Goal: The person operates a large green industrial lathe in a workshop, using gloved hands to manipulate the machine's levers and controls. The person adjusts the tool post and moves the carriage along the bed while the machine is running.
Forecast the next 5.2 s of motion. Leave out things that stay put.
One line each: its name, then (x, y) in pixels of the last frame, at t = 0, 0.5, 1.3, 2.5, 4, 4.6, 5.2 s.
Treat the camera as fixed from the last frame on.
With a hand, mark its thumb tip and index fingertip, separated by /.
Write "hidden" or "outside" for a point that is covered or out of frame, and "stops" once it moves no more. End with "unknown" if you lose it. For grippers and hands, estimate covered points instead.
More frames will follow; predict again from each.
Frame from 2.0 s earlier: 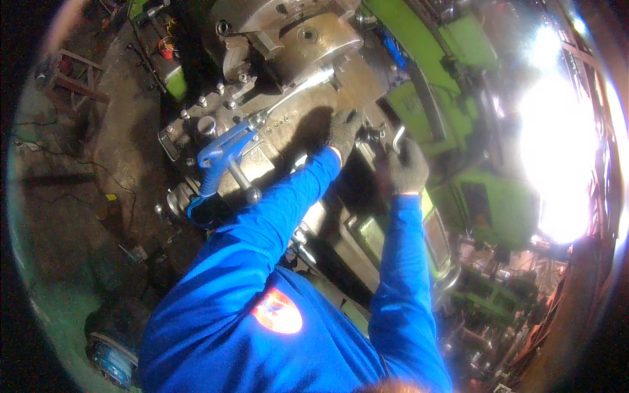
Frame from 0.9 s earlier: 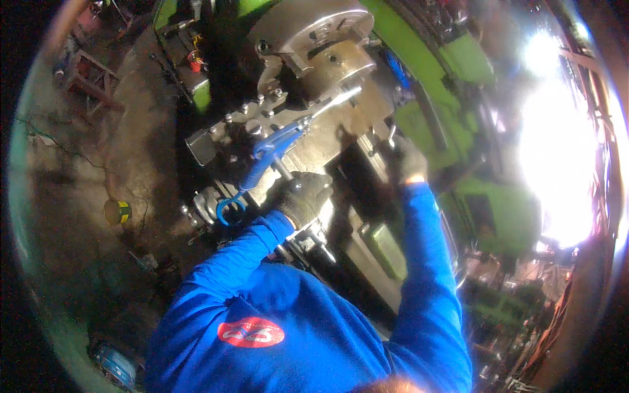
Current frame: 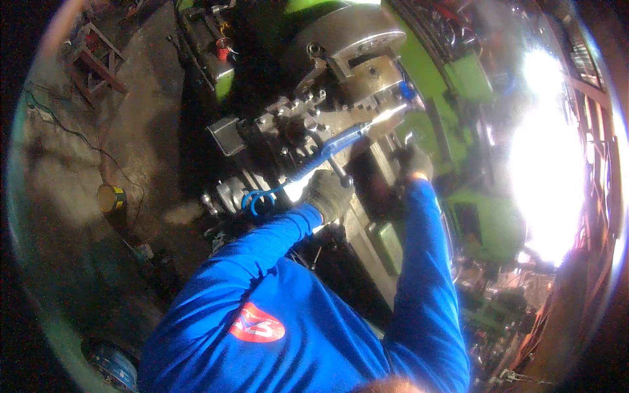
L-shaped steel wrench: (408, 140) (404, 137) (357, 159) (323, 140) (331, 157) (351, 160) (403, 167)
left hand: (345, 191)/(340, 190) (337, 189)/(332, 188) (338, 199)/(331, 190) (334, 198)/(329, 193) (333, 193)/(324, 192) (322, 199)/(317, 190) (339, 198)/(331, 194)
right hand: (396, 155)/(404, 147) (402, 143)/(404, 138) (363, 155)/(359, 152) (340, 145)/(336, 143) (344, 152)/(344, 152) (358, 161)/(356, 155) (403, 175)/(400, 168)

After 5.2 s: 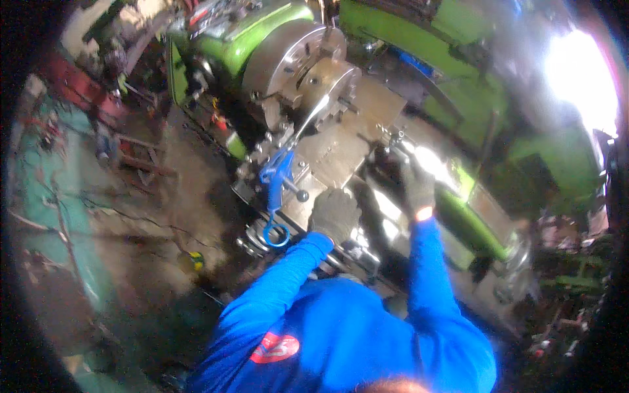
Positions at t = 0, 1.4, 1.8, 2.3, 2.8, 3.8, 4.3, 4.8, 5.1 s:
L-shaped steel wrench: (401, 154) hidden (383, 124) (407, 140) (377, 150) (338, 163) (345, 168) (340, 153) (346, 171)
left hand: (353, 210)/(347, 209) (369, 209)/(366, 202) (354, 205)/(348, 206) (356, 213)/(349, 210) (354, 209)/(345, 200) (344, 213)/(340, 208) (340, 214)/(333, 208) stops
right hand: (403, 163)/(400, 157) (417, 136)/(418, 134) (409, 126)/(396, 127) (398, 136)/(389, 136) (362, 146)/(355, 146) (355, 156)/(354, 159) (352, 159)/(351, 162) (355, 159)/(353, 161) (356, 161)/(356, 162)

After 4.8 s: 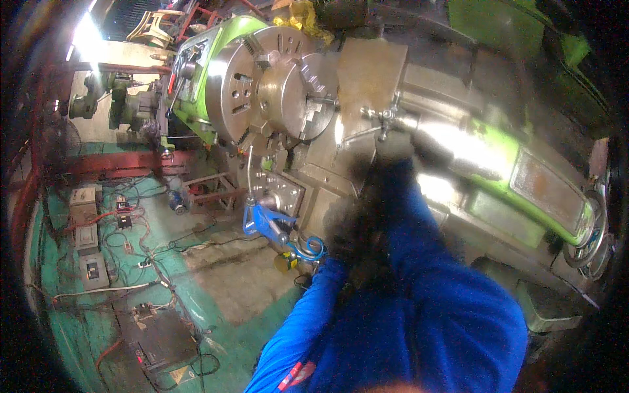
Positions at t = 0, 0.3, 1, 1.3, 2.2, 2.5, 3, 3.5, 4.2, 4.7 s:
L-shaped steel wrench: (363, 135) (374, 153) (399, 148) (402, 142) (410, 121) (414, 111) (388, 144) (377, 137) (368, 105) (382, 152)
left hand: (366, 217)/(360, 209) (365, 216)/(360, 205) (368, 217)/(362, 201) (369, 215)/(363, 200) (381, 214)/(373, 192) (379, 216)/(373, 197) (371, 218)/(367, 206) stops
right hand: (380, 135)/(382, 137) (381, 139)/(383, 138) (401, 144)/(399, 151) (400, 164)/(402, 162) (435, 106)/(421, 85) (415, 130)/(415, 111) (395, 121)/(398, 115) (383, 123)/(397, 120) (378, 117)/(393, 114) (400, 133)/(404, 130)

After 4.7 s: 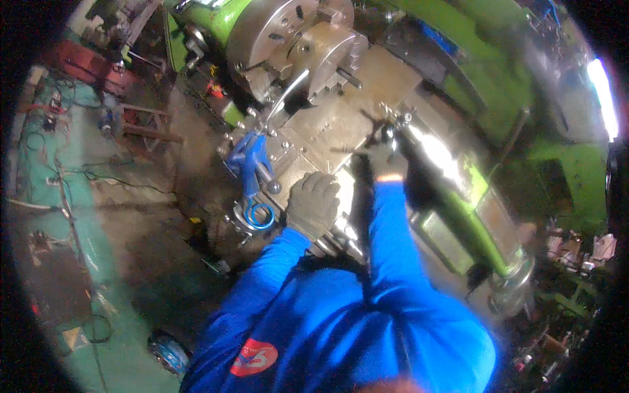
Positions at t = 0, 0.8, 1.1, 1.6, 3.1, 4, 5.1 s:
L-shaped steel wrench: (354, 150) hidden hidden hidden (422, 108) (463, 97) (437, 123)
right hand: (380, 141)/(380, 141) (418, 116)/(420, 108) (421, 115)/(424, 108) (434, 121)/(436, 117) (414, 123)/(418, 116) (428, 116)/(422, 109) (425, 127)/(432, 120)

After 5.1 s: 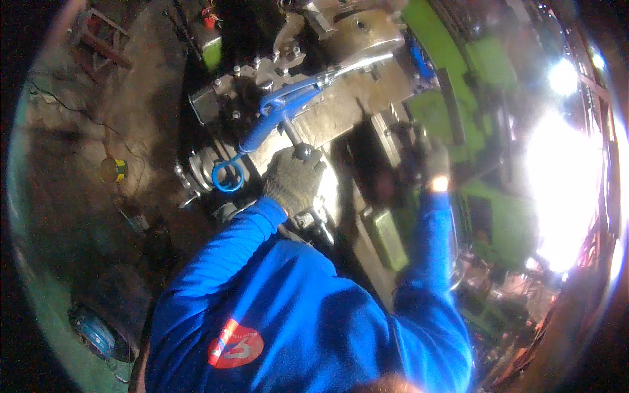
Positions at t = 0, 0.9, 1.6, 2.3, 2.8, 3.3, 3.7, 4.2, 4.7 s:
L-shaped steel wrench: (425, 140) (345, 146) (336, 112) (340, 110) (342, 138) (359, 147) (331, 134) (334, 120) hidden
left hand: (319, 174)/(316, 168) (314, 178)/(316, 163) (302, 173)/(301, 161) (302, 174)/(301, 162) (303, 175)/(302, 164) (305, 174)/(309, 164) (315, 177)/(316, 162) (312, 174)/(314, 163) (314, 175)/(315, 168)
right hand: (415, 139)/(419, 135) (361, 133)/(363, 126) (356, 113)/(348, 124) (353, 114)/(346, 125) (358, 128)/(348, 123) (364, 140)/(359, 136) (357, 123)/(352, 124) (352, 118)/(345, 113) (420, 149)/(423, 139)

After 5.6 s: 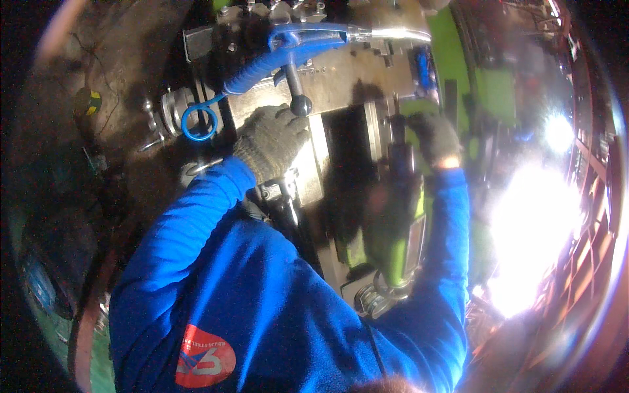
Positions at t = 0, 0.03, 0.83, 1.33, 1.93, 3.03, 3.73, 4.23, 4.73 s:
left hand: (297, 143)/(297, 136) (297, 143)/(297, 136) (294, 145)/(298, 135) (294, 146)/(300, 134) (293, 146)/(298, 135) (295, 145)/(301, 135) (296, 143)/(296, 137) (296, 144)/(297, 137) (366, 105)/(356, 93)
right hand: (415, 125)/(413, 121) (415, 125)/(414, 121) (343, 118)/(354, 108) (351, 117)/(362, 116) (357, 114)/(364, 121) (352, 113)/(370, 120) (421, 131)/(425, 125) (411, 129)/(418, 116) (411, 140)/(424, 128)

